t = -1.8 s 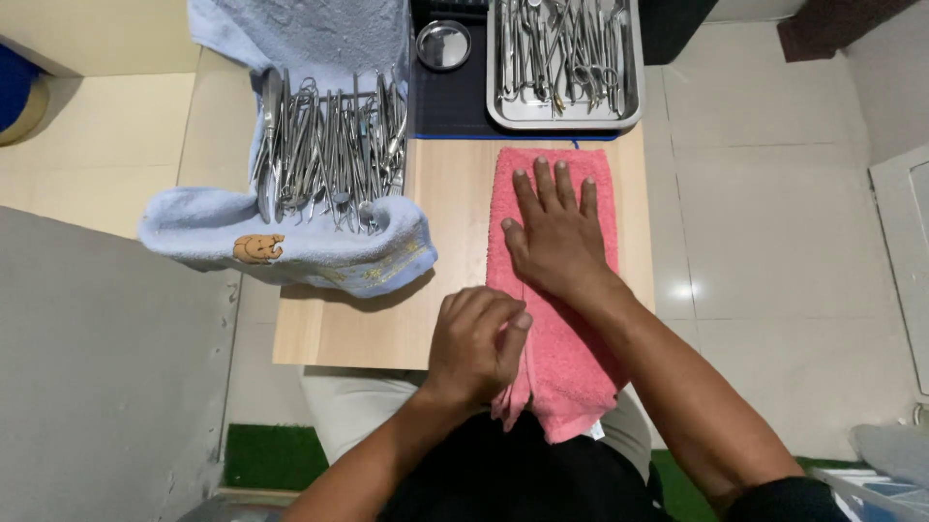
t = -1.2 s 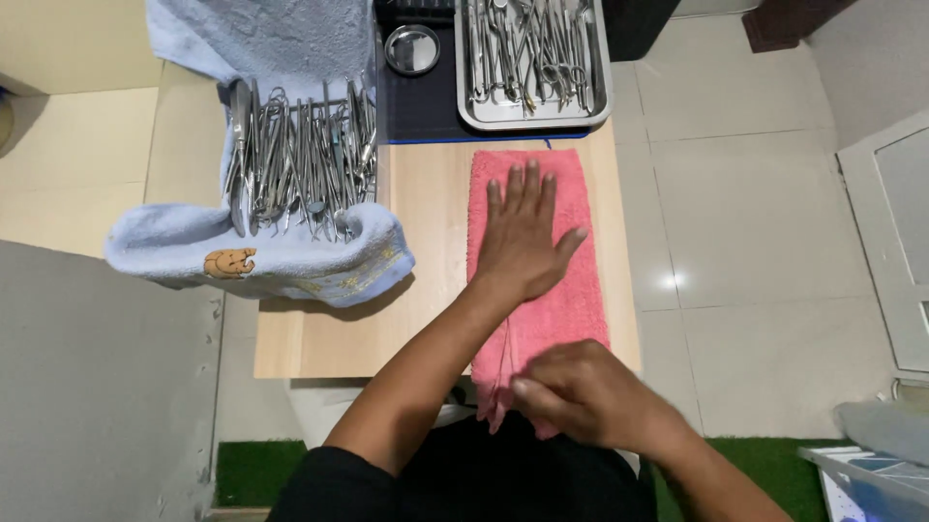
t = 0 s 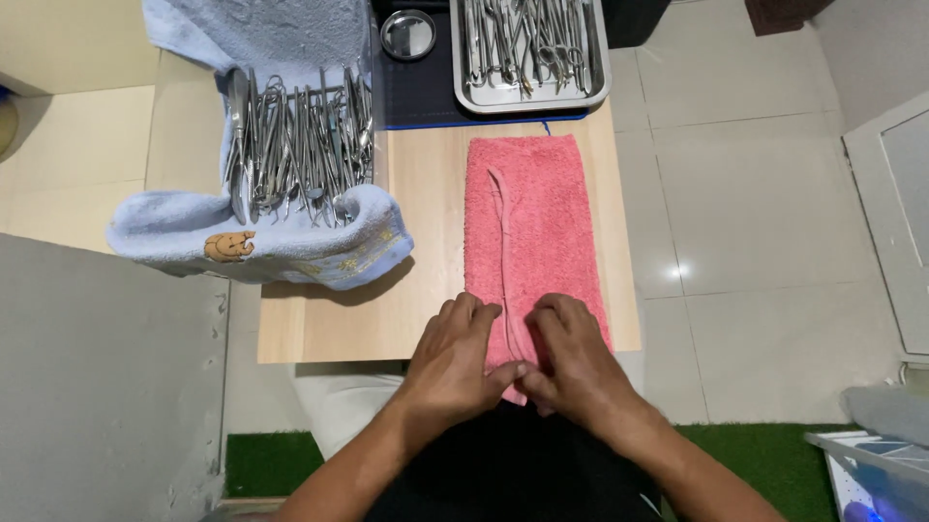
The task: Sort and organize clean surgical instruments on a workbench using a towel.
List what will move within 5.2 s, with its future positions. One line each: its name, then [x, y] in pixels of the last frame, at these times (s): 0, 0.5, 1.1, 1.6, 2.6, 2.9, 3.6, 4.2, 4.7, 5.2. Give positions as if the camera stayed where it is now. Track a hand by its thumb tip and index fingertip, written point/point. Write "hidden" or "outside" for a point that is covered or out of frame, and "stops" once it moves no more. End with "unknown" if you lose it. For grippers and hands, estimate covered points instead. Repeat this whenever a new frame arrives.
angled steel tweezers: hidden hidden [575, 254] [581, 219] [596, 240] [593, 236] [613, 230] [625, 193] [564, 167] [571, 190]
left hand: [518, 368]/[494, 308] [504, 338]/[497, 308] [500, 295]/[504, 267] [591, 258]/[562, 244] [590, 249]/[599, 226] [586, 248]/[582, 244] [594, 254]/[589, 246] [587, 230]/[596, 210] [567, 202]/[571, 181] [571, 216]/[574, 205]
right hand: [522, 371]/[531, 314] [551, 333]/[556, 316] [638, 264]/[661, 255] [641, 237]/[641, 218] [619, 223]/[634, 202] [627, 211]/[611, 204] [632, 200]/[615, 212] [606, 219]/[594, 210] [590, 242]/[584, 220] [582, 250]/[580, 226]

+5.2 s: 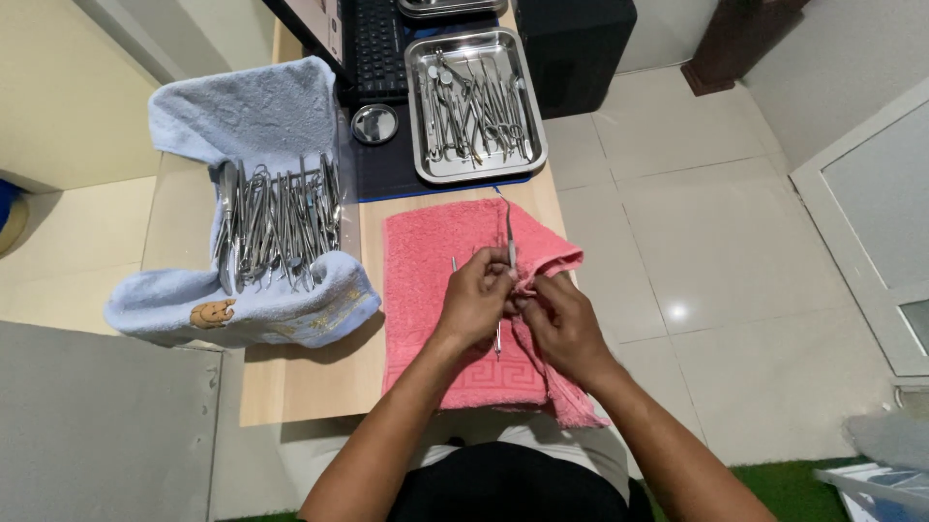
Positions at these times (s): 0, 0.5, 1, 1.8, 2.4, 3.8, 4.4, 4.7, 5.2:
angled steel tweezers: [511, 249] [497, 239] [490, 120] hidden hidden hidden hidden hidden hidden
angled steel tweezers: [499, 328] [499, 328] [499, 328] [473, 277] [484, 270] [528, 283] [516, 274] [515, 272] [495, 274]
left hand: [516, 272]/[519, 262] [505, 265]/[501, 254] [477, 287]/[477, 277] [484, 294]/[473, 280] [490, 291]/[482, 281] [517, 313]/[520, 298] [513, 283]/[507, 258] [509, 271]/[513, 259] [485, 256]/[492, 259]
right hand: [525, 301]/[522, 280] [505, 290]/[514, 264] [478, 143]/[486, 130] [459, 165]/[480, 148] [566, 276]/[558, 264] [565, 249]/[555, 237] [536, 289]/[527, 277] [525, 298]/[518, 273] [514, 322]/[509, 290]

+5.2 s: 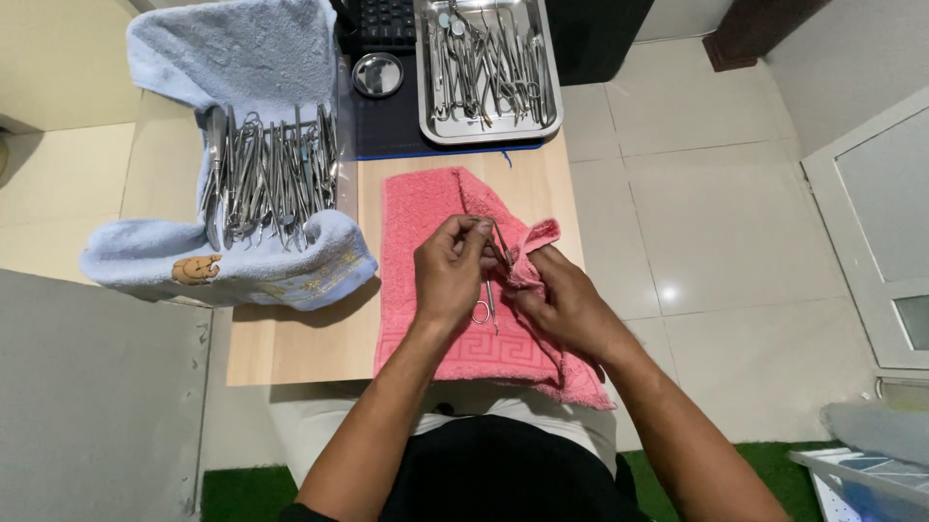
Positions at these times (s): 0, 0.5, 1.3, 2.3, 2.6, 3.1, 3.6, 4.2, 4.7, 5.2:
pink towel: [476, 284] [480, 287] [476, 283] [484, 287] [480, 281] [488, 284] [485, 291] [490, 291] [493, 288] [504, 287]
angled steel tweezers: [498, 246] [529, 240] [498, 225] [502, 239] [516, 234] [506, 243] [529, 245] [554, 245] [531, 217] [523, 275]
left hand: [488, 227]/[494, 230] [518, 257]/[521, 249] [503, 253]/[505, 221] [507, 239]/[512, 242] [514, 247]/[517, 238] [498, 235]/[510, 229] [516, 265]/[521, 237] [517, 284]/[514, 275] [515, 268]/[514, 261] [484, 311]/[485, 303]
right hand: [514, 297]/[511, 264] [525, 279]/[520, 267] [530, 291]/[520, 269] [535, 263]/[525, 245] [525, 266]/[518, 249] [527, 268]/[519, 247] [533, 261]/[526, 256] [559, 250]/[553, 231] [547, 272]/[542, 250] [581, 226]/[569, 220]

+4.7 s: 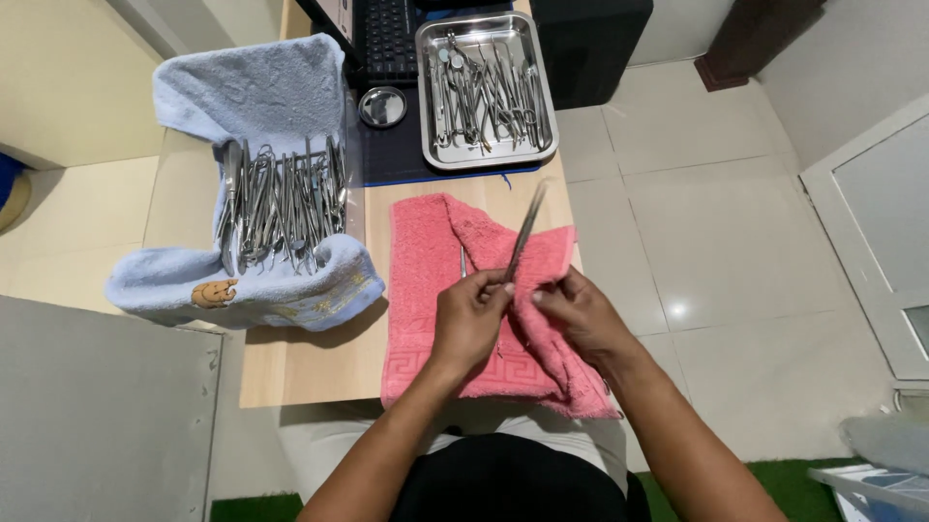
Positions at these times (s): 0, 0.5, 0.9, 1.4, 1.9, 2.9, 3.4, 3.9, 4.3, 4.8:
pink towel: [488, 307] [497, 306] [494, 307] [484, 312] [491, 309] [483, 312] [483, 307] [506, 298] [503, 294] [482, 293]
angled steel tweezers: [523, 238] [516, 294] [459, 256] [504, 249] [467, 224] [484, 239] [491, 246] [444, 246] [417, 251] [472, 239]
left hand: [509, 287]/[508, 280] [479, 330]/[480, 322] [436, 267]/[433, 267] [509, 261]/[504, 253] [488, 249]/[495, 241] [495, 320]/[499, 303] [513, 275]/[518, 258] [452, 253]/[462, 247] [422, 257]/[431, 249] [473, 257]/[485, 241]
right hand: [540, 290]/[535, 269] [571, 245]/[560, 239] [540, 287]/[534, 266] [505, 299]/[503, 276] [531, 265]/[518, 251] [535, 292]/[521, 277] [535, 280]/[521, 263] [598, 238]/[611, 214] [583, 233]/[587, 199] [491, 293]/[493, 281]

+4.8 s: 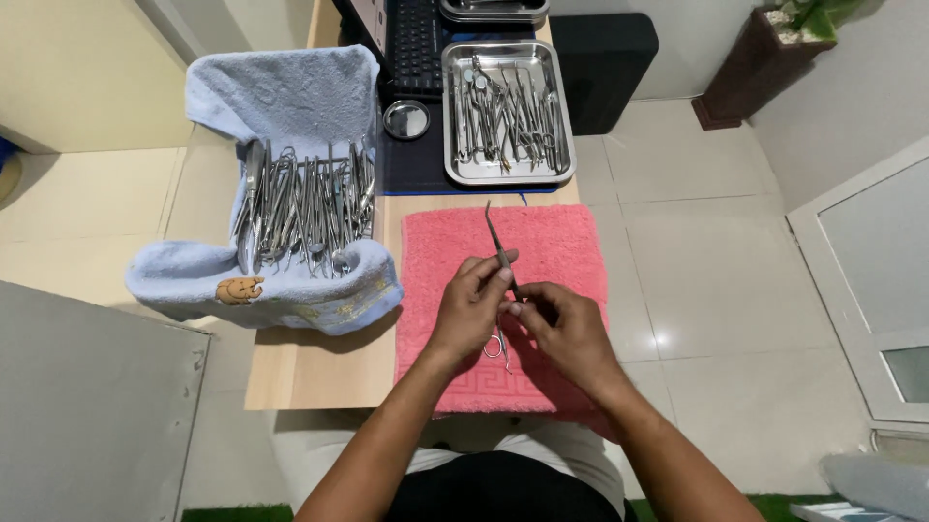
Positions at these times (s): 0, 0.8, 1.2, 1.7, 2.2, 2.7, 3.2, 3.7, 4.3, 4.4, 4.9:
angled steel tweezers: [502, 254] [513, 114] hidden hidden hidden hidden hidden hidden hidden hidden hidden
thin steel dental probe: [505, 342] [505, 342] [505, 342] [491, 299] [514, 279] [514, 287] [527, 291] [507, 290] [497, 297] [492, 298] [503, 312]
left hand: [504, 272]/[514, 256] [467, 288]/[464, 282] [458, 282]/[459, 275] [466, 286]/[466, 279] [517, 284]/[518, 278] [520, 277]/[526, 272] [533, 291]/[530, 279] [499, 298]/[503, 292] [493, 304]/[498, 297] [496, 305]/[497, 294] [515, 303]/[513, 296]
right hand: [518, 307]/[519, 295] [499, 139]/[504, 139] [493, 148]/[501, 150] [499, 315]/[507, 322] [524, 301]/[523, 302] [585, 253]/[575, 255] [552, 271]/[549, 245] [538, 267]/[529, 256] [535, 286]/[533, 270] [534, 284]/[531, 265] [553, 264]/[549, 245]

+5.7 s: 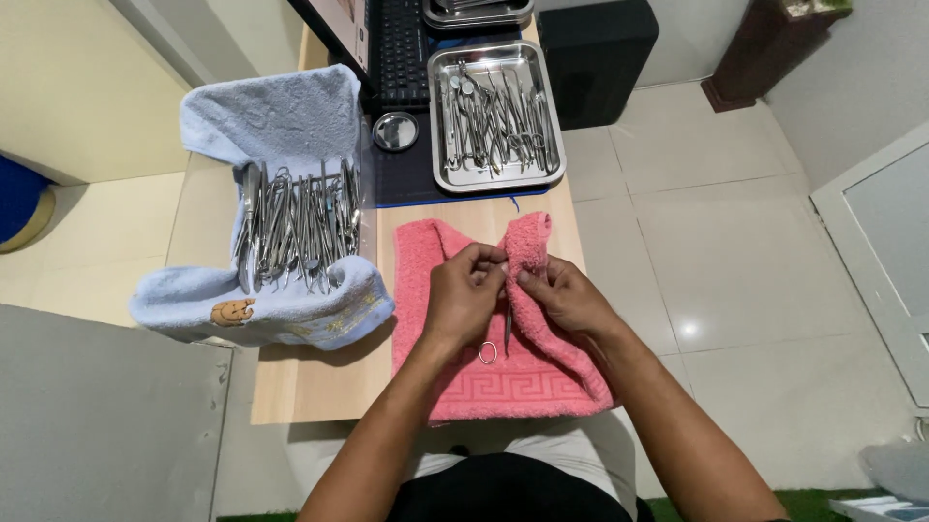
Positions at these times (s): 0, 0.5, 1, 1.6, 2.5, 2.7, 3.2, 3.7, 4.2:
pink towel: [496, 319] [495, 318] [491, 330] [492, 338] [489, 334] [490, 332] [488, 324] stops
thin steel dental probe: [507, 307] [496, 298] [491, 265] [443, 238] [474, 256] [466, 253] [446, 246] [479, 264] [503, 149]
left hand: [503, 263]/[507, 258] [501, 263]/[496, 250] [494, 258]/[494, 249] [421, 200]/[422, 195] [495, 266]/[494, 248] [506, 281]/[509, 267] [465, 255]/[447, 217] [485, 277]/[468, 230] [464, 282]/[460, 262]
right hand: [520, 274]/[504, 268] [531, 263]/[516, 249] [503, 273]/[502, 266] [493, 306]/[497, 317] [518, 289]/[515, 300] [514, 289]/[503, 294] [556, 268]/[550, 247] [501, 315]/[498, 307] [500, 163]/[505, 167]

